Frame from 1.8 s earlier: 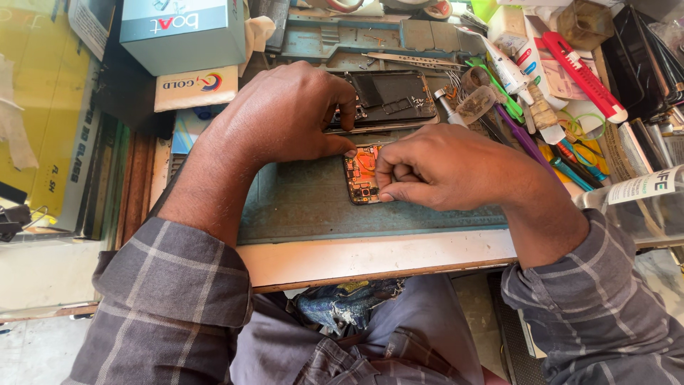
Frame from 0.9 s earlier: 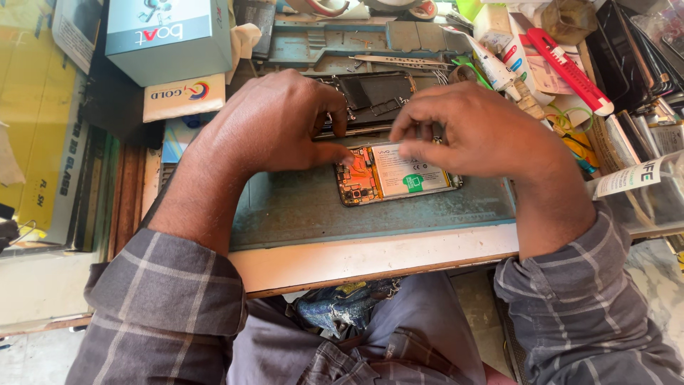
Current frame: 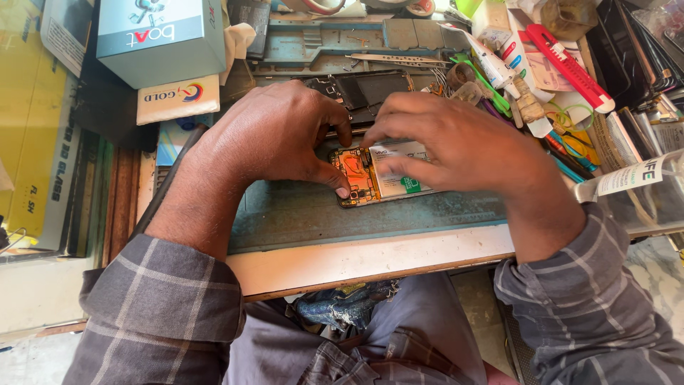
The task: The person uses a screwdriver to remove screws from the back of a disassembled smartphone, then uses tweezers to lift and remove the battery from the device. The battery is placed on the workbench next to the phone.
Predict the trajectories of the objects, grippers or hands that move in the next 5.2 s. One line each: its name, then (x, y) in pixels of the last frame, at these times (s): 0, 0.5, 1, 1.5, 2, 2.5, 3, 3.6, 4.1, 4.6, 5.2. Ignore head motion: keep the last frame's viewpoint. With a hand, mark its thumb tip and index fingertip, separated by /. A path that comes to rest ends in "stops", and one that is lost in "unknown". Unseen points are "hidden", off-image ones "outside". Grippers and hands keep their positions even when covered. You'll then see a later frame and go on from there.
opened smartphone with orange circuit board: (394, 171) (394, 172) (394, 172) (393, 173) (395, 173) (393, 172) (393, 189) stops
silver phone battery with yellow edges: (405, 169) (405, 169) (405, 170) (403, 169) (417, 156) (434, 78) (409, 85) (385, 93) (385, 99) (389, 107) (389, 107)
left hand: (340, 196)/(341, 137) (342, 196)/(338, 140) (342, 196)/(335, 146) (342, 193)/(337, 145) (339, 195)/(338, 147) (334, 189)/(342, 144) (362, 139)/(337, 112) (355, 95)/(334, 97) (351, 77)/(346, 62) (349, 82)/(338, 68) (357, 80)/(349, 73)
right hand: (384, 171)/(373, 140) (373, 160)/(380, 144) (372, 158)/(381, 142) (371, 160)/(385, 144) (416, 123)/(410, 123) (440, 59)/(459, 30) (415, 66)/(433, 37) (384, 109)/(383, 82) (381, 113)/(385, 91) (390, 109)/(375, 78) (387, 112)/(373, 85)

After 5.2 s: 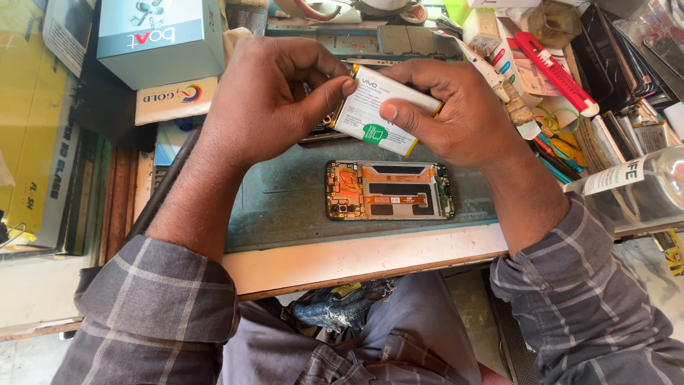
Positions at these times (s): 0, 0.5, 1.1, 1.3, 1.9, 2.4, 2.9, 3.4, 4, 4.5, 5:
silver phone battery with yellow edges: (387, 109) (385, 108) (360, 91) (355, 79) (364, 69) (380, 64) (368, 77) (368, 74) (369, 75) (370, 89) (376, 76)
left hand: (356, 83)/(347, 76) (352, 89)/(342, 87) (328, 67)/(319, 76) (322, 51)/(315, 61) (307, 35)/(316, 62) (343, 68)/(335, 58) (359, 93)/(334, 95) (361, 81)/(329, 96) (365, 85)/(343, 89) (368, 92)/(347, 93) (377, 98)/(365, 89)
right hand: (384, 114)/(371, 88) (382, 117)/(374, 88) (376, 109)/(386, 35) (370, 153)/(378, 41) (384, 129)/(375, 52) (433, 53)/(377, 76) (380, 97)/(372, 89) (376, 92)/(376, 91) (380, 94)/(377, 96) (384, 88)/(379, 77) (388, 75)/(387, 64)

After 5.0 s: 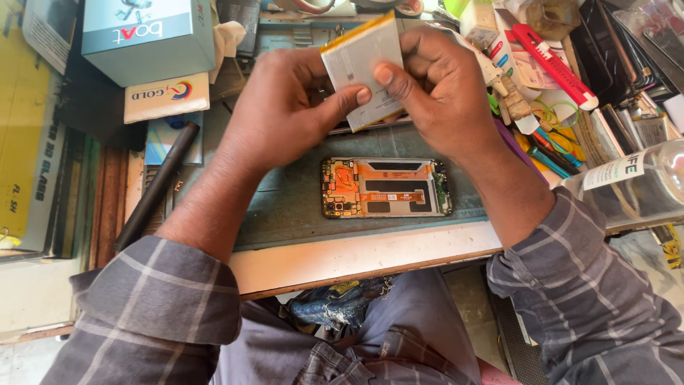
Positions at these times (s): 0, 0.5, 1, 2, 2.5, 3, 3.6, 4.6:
silver phone battery with yellow edges: (367, 71) (362, 85) (362, 88) (358, 70) (362, 75) (355, 56) (355, 57) (327, 75)
left hand: (368, 93)/(355, 84) (356, 95)/(343, 81) (361, 100)/(343, 92) (339, 49)/(333, 46) (330, 49)/(330, 47) (309, 29)/(317, 20) (291, 42)/outside (330, 110)/(314, 35)
right hand: (379, 69)/(378, 58) (371, 87)/(365, 66) (371, 90)/(367, 71) (371, 83)/(376, 62) (372, 89)/(377, 71) (395, 78)/(374, 70) (370, 114)/(392, 66) (372, 88)/(391, 28)

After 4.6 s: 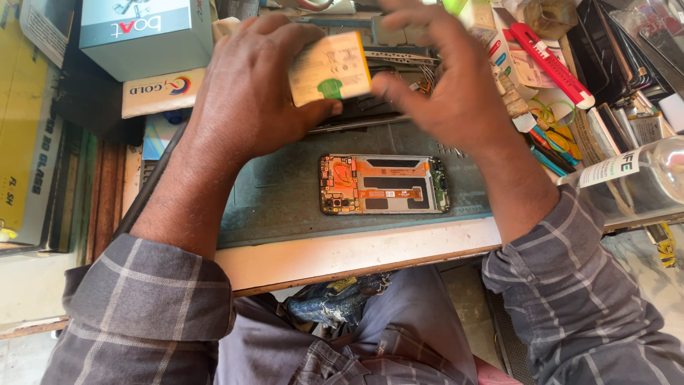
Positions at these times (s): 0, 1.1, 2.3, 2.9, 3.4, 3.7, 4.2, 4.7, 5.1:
opened smartphone with orange circuit board: (384, 184) (384, 184) (377, 182) (370, 181) (370, 182) (369, 181) (373, 181) (371, 180) (372, 159)
silver phone battery with yellow edges: (326, 71) (318, 97) stops
left hand: (330, 106)/(313, 30) (322, 137)/(310, 64) (330, 117)/(326, 66) (329, 107)/(325, 63) (327, 104)/(323, 68) (326, 104)/(324, 72) (330, 102)/(317, 92) (328, 101)/(317, 95) (314, 73)/(313, 71)
right hand: (372, 84)/(391, 23) (374, 106)/(378, 89) (392, 214)/(371, 159) (382, 219)/(364, 154) (374, 167)/(373, 154) (365, 191)/(355, 184) (374, 168)/(380, 141) (394, 212)/(364, 152) (410, 182)/(365, 141)

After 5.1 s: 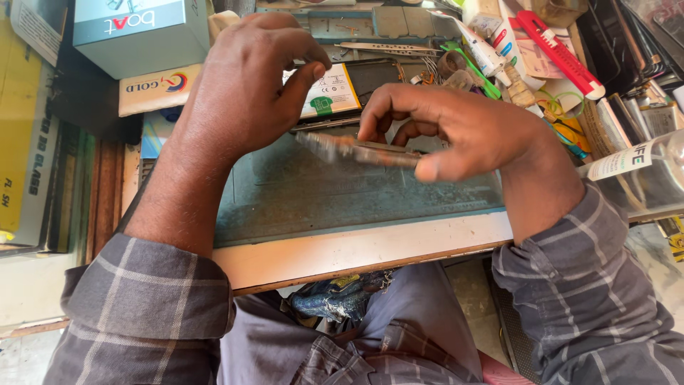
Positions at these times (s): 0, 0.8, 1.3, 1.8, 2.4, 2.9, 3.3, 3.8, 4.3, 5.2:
opened smartphone with orange circuit board: (376, 152) (396, 94) (393, 98) (404, 104) (371, 167) stops
left hand: (316, 64)/(315, 62) (328, 46)/(332, 50) (321, 58)/(317, 56) (318, 75)/(317, 65) (302, 105)/(320, 102) (299, 100)/(320, 97) (298, 98)/(318, 97) (305, 95)/(322, 100) (305, 94)/(323, 98) (323, 98)/(319, 91)
right hand: (415, 175)/(368, 133) (440, 85)/(364, 69) (425, 87)/(365, 78) (414, 119)/(382, 88) (390, 201)/(375, 147) (391, 204)/(370, 149) (383, 199)/(369, 147) (377, 142)/(382, 130) (380, 144)/(381, 132) (380, 136)/(373, 128)

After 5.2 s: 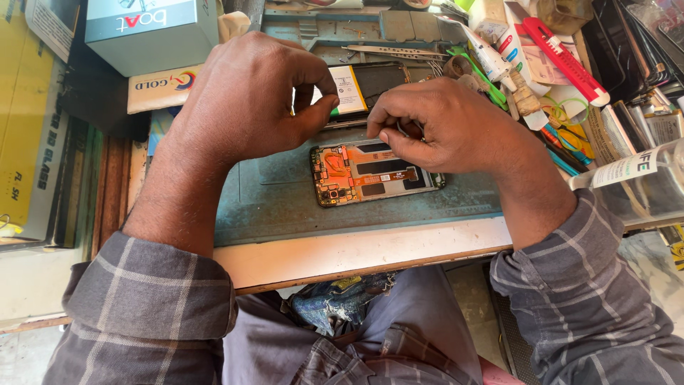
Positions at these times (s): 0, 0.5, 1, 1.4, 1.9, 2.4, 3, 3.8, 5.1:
perforated metal tweezers: (395, 51) (395, 51) (395, 51) (395, 51) (395, 51) (395, 51) (395, 51) (395, 51) (401, 38)
left hand: (328, 99)/(325, 92) (323, 94)/(315, 85) (321, 85)/(305, 77) (299, 135)/(274, 112) (304, 143)/(284, 122) (307, 145)/(287, 126) (306, 145)/(285, 124) (309, 144)/(290, 126) (312, 144)/(294, 127)
right hand: (385, 138)/(377, 130) (378, 137)/(386, 125) (360, 154)/(363, 134) (367, 150)/(367, 130) (368, 157)/(373, 139) (361, 128)/(361, 113) (359, 156)/(359, 144) (396, 89)/(400, 77) (421, 45)/(412, 24)

